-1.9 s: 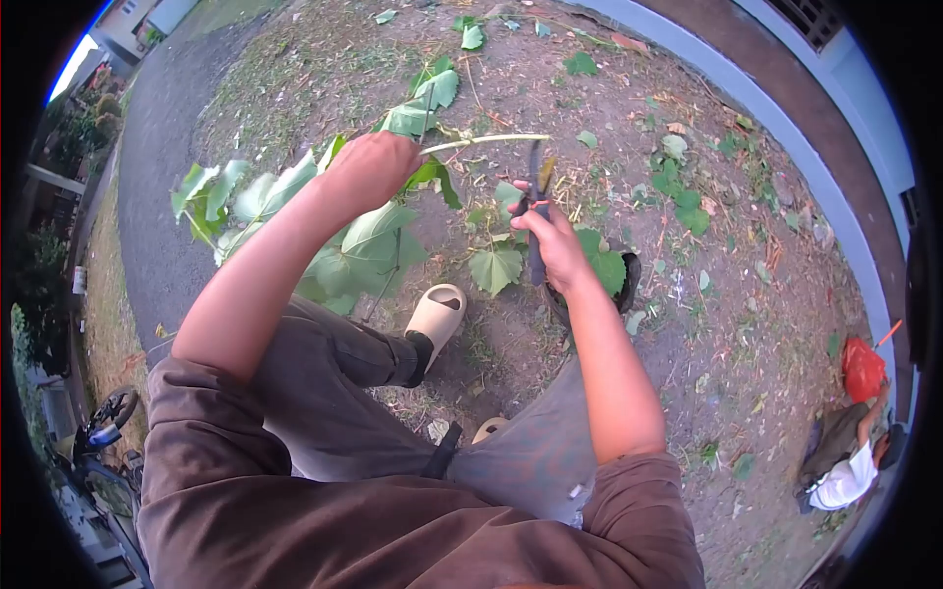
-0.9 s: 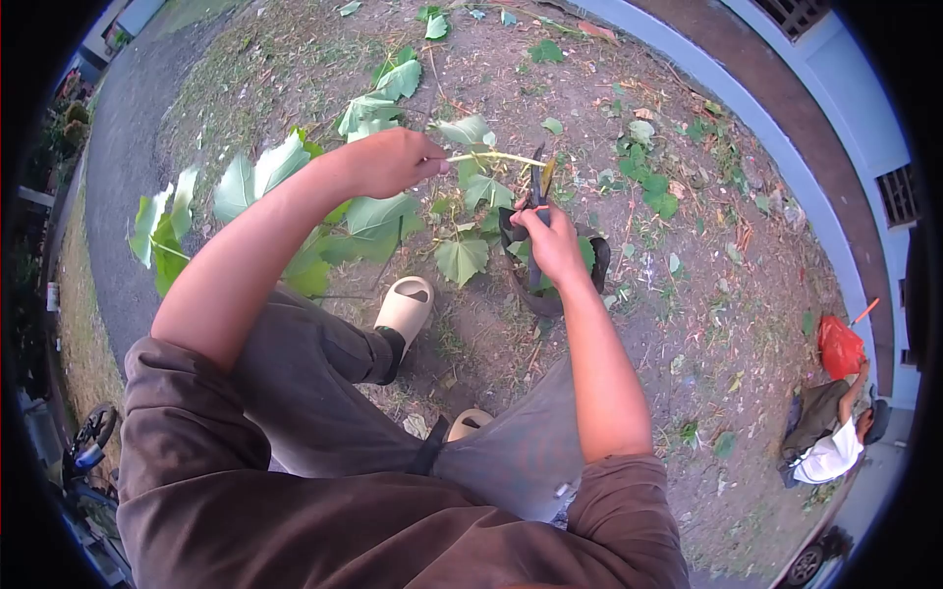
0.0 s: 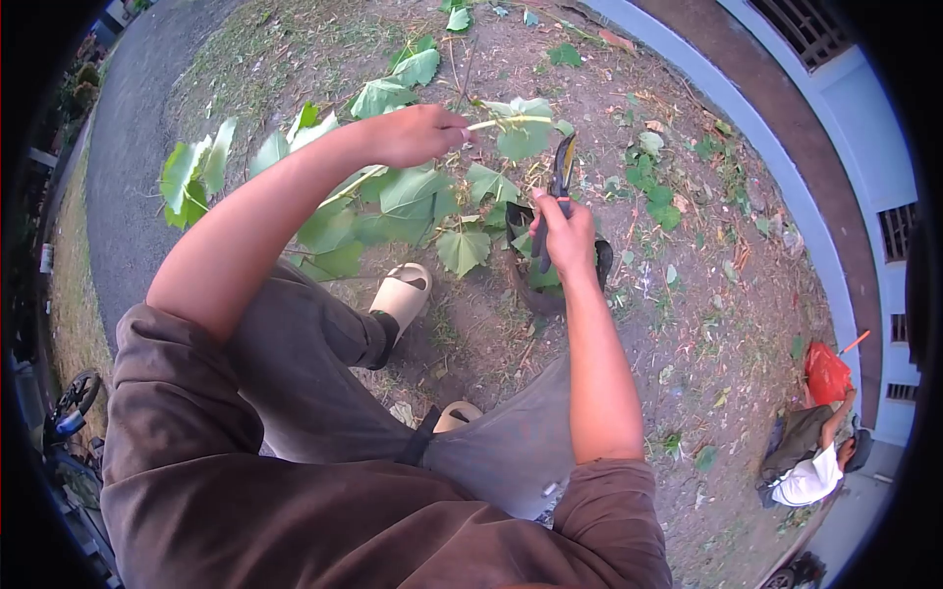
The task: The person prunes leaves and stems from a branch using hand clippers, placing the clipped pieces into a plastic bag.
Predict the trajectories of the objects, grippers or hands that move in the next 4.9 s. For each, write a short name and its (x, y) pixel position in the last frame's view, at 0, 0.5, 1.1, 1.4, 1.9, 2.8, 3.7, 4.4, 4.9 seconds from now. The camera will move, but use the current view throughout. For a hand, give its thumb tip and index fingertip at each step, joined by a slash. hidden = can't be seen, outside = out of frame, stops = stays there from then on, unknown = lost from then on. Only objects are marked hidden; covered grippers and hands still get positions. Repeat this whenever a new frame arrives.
pruning shears with yellow blade: (557, 199) (534, 201) (524, 199) (525, 205) (578, 197) (579, 190) (521, 219) (545, 210) (532, 208)
leafy green vine branch: (361, 180) (371, 200) (376, 217) (376, 224) (404, 212) (393, 190) (380, 186) (391, 182) (385, 206)
thin dark bare twig: (406, 256) (419, 274) (434, 295) (443, 301) (458, 309) (456, 261) (337, 267) hidden hidden
left hand: (471, 138)/(468, 144) (482, 166)/(478, 169) (463, 172)/(451, 181) (467, 191)/(452, 205) (455, 200)/(439, 197) (453, 155)/(447, 157) (466, 159)/(459, 156) (464, 141)/(459, 148) (475, 180)/(468, 178)
right hand: (537, 197)/(535, 213) (518, 201)/(513, 218) (507, 206)/(522, 213) (509, 208)/(526, 214) (559, 194)/(562, 215) (556, 184)/(557, 210) (517, 222)/(502, 236) (544, 191)/(521, 202) (515, 207)/(518, 228)

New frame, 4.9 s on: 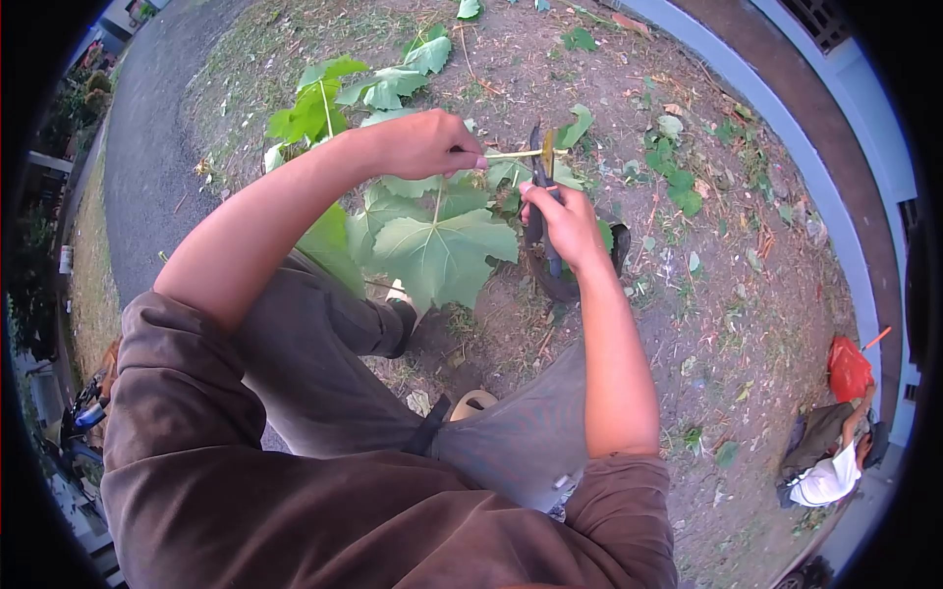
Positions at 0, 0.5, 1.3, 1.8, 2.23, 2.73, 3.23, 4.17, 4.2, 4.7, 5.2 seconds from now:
pruning shears with yellow blade: (542, 188) (590, 181) (554, 161) (620, 241) (566, 488) (538, 553) (538, 538) hidden hidden hidden (517, 539)
leafy green vine branch: (395, 191) (345, 147) (265, 266) stops
thin dark bare twig: hidden hidden hidden (428, 177) (423, 148) (419, 128) (426, 137) hidden hidden hidden hidden
left hand: (480, 160)/(474, 159) (380, 90)/(370, 85) (492, 293)/(482, 284) (436, 126)/(444, 129) unknown
right hand: (524, 188)/(529, 209) (583, 165)/(567, 173) (546, 145)/(524, 153) (663, 182)/(630, 176) unknown

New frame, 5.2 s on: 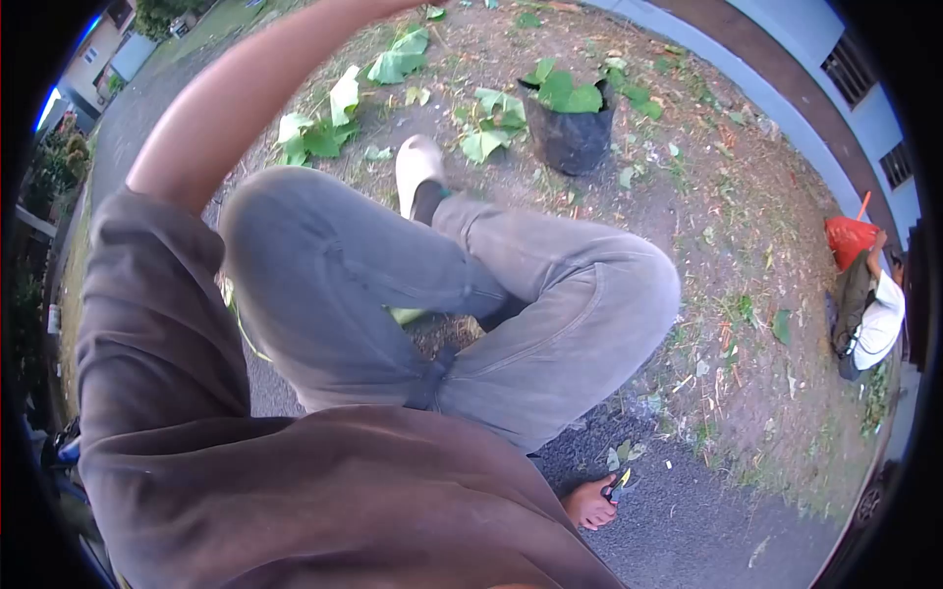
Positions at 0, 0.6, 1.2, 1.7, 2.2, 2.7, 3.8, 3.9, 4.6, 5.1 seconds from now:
pruning shears with yellow blade: (613, 487) (671, 463) (675, 121) (601, 143) (548, 131) (599, 156) (525, 163) (525, 168) (550, 167) (540, 175)
thin dark bare twig: hidden (573, 108) hidden hidden (560, 85) hidden (515, 107) (488, 120) (465, 138) (461, 135)
black plastic bag: (570, 125) (568, 115) (549, 139) (551, 163) (542, 162) (547, 162) (543, 155) stops
left hand: outside (569, 124)/(558, 118) (529, 102)/(522, 100) (516, 113)/(521, 104) (532, 112)/(526, 102) (558, 140)/(554, 137) (422, 105)/(431, 105) (407, 118)/(416, 115) (357, 132)/(362, 133) (367, 121)/(371, 126)
right hand: (613, 476)/(612, 508) (696, 452)/(682, 453) (705, 127)/(674, 105) (616, 132)/(593, 135) (550, 124)/(534, 135) (616, 151)/(586, 148) (520, 168)/(505, 159) (516, 170)/(502, 163) (542, 161)/(530, 173) (526, 167)/(524, 182)

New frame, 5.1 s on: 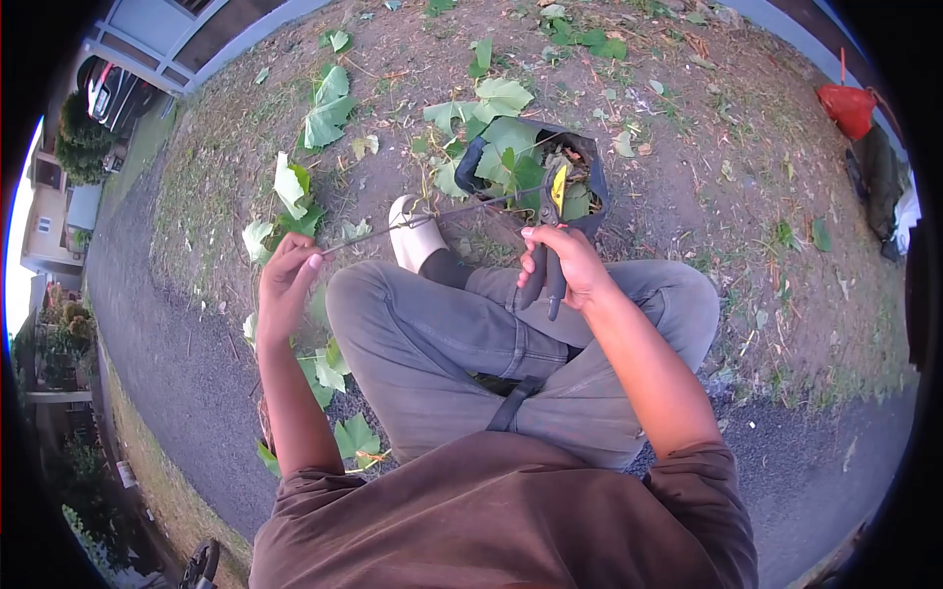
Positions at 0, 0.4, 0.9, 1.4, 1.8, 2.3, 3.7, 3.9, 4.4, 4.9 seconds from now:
pruning shears with yellow blade: (548, 231) (561, 219) (534, 231) (543, 223) (520, 239) (540, 222) (524, 239) (526, 229) (526, 222) (521, 220)
thin dark bare twig: (435, 216) (427, 206) (437, 210) (432, 189) (438, 202) (453, 169) (469, 149) (465, 190) (470, 178) (467, 172)
left hand: (321, 259)/(329, 258) (300, 245)/(314, 248) (326, 251)/(337, 251) (326, 216)/(339, 219) (344, 218)/(357, 225) (365, 173)/(376, 182) (403, 172)/(412, 170) (418, 191)/(426, 190) (420, 179)/(426, 175) (427, 178)/(432, 175)
right hand: (529, 230)/(532, 247) (540, 220)/(536, 235) (519, 232)/(506, 243) (522, 215)/(525, 240) (510, 231)/(496, 249) (525, 211)/(528, 236) (509, 229)/(498, 250) (512, 222)/(501, 237) (509, 217)/(512, 241) (506, 209)/(507, 231)

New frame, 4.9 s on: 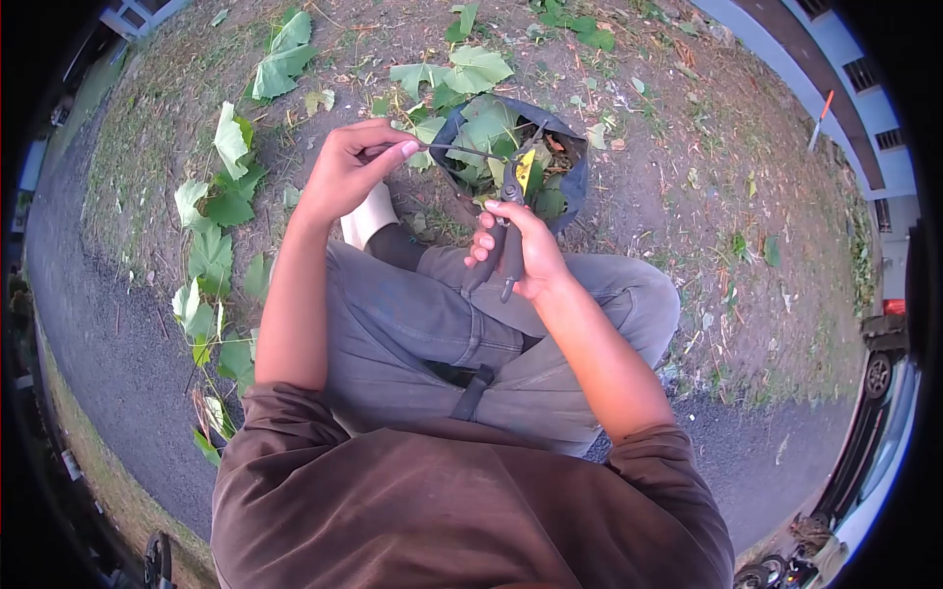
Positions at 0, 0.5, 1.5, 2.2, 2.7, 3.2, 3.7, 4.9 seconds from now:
thin dark bare twig: (457, 149) (437, 155) (441, 92) (471, 156) (477, 119) (480, 144) (473, 133) (465, 152)
left hand: (410, 150)/(414, 147) (392, 151)/(399, 155) (410, 86)/(422, 97) (451, 157)/(459, 151) (457, 127)/(467, 119) (466, 152)/(481, 123) (444, 132)/(451, 127) (467, 156)/(474, 146)
right hand: (494, 197)/(491, 221) (497, 216)/(473, 229) (507, 204)/(488, 220) (502, 199)/(490, 221) (502, 204)/(487, 213) (506, 200)/(496, 216) (510, 201)/(489, 210) (491, 207)/(472, 220)

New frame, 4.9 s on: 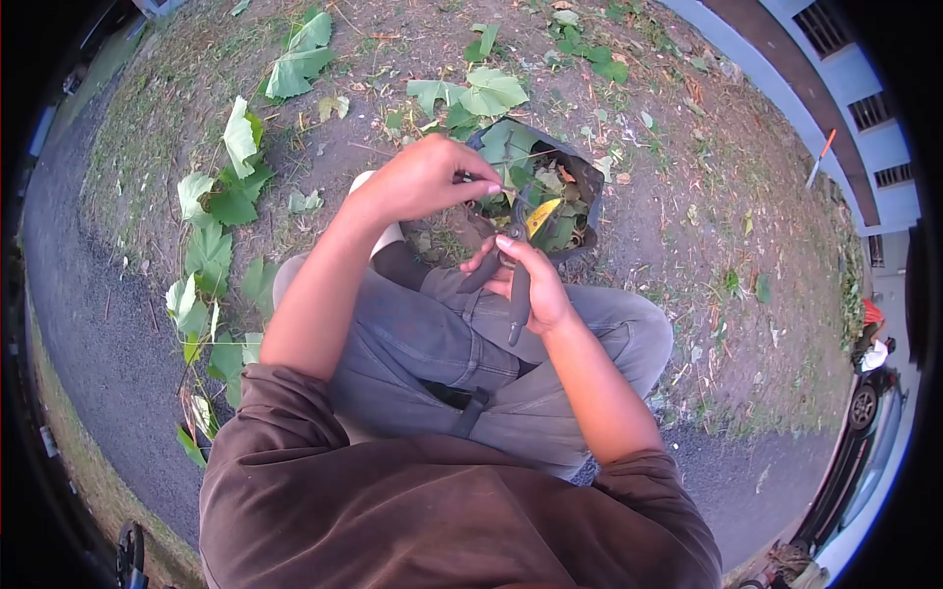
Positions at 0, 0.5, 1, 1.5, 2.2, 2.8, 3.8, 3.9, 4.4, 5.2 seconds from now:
pruning shears with yellow blade: (511, 250) (531, 238) (513, 251) (530, 242) (530, 242) (521, 244) (524, 242) (510, 251) (526, 243) (536, 236)
thin dark bare twig: (486, 183) (505, 187) (509, 176) (521, 191) (502, 140) (520, 185) (498, 146) (498, 144) (529, 205) (507, 169)
left hand: (488, 187)/(495, 177) (497, 196)/(507, 185) (503, 185)/(527, 166) (501, 190)/(512, 176) (462, 153)/(498, 133) (481, 186)/(506, 175) (480, 152)/(488, 145) (490, 154)/(491, 147) (517, 210)/(512, 202) (498, 172)/(496, 174)
right hand: (506, 238)/(486, 250) (517, 229)/(511, 253) (506, 238)/(486, 251) (520, 227)/(511, 249) (526, 228)/(503, 238) (514, 233)/(494, 244) (517, 227)/(501, 248) (501, 238)/(486, 257) (517, 228)/(507, 245) (515, 228)/(517, 248)

